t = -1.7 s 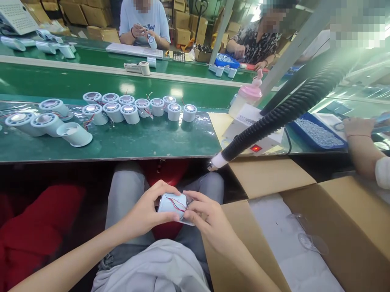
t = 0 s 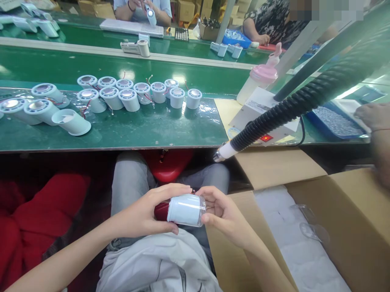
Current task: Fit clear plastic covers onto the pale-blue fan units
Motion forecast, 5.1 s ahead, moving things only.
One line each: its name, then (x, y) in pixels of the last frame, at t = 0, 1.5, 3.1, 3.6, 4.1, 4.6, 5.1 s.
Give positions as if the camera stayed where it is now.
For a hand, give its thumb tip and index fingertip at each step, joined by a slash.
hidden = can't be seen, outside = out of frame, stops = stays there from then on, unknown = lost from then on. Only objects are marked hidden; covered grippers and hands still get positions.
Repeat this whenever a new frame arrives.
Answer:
pale-blue fan unit: (185, 210) (181, 202) (173, 55) stops
clear plastic cover: (196, 211) (191, 203) (172, 49) stops
pale-blue fan unit: (158, 92) (158, 92) (158, 92) (155, 118) (157, 166) (178, 190) (186, 195)
left hand: (179, 234)/(191, 190) (179, 219)/(186, 185) (160, 75)/(158, 72) (160, 130)/(164, 116) (160, 148)/(167, 161) (181, 199)/(184, 183) (184, 212)/(194, 181)
right hand: (199, 215)/(196, 198) (197, 225)/(196, 186) unknown

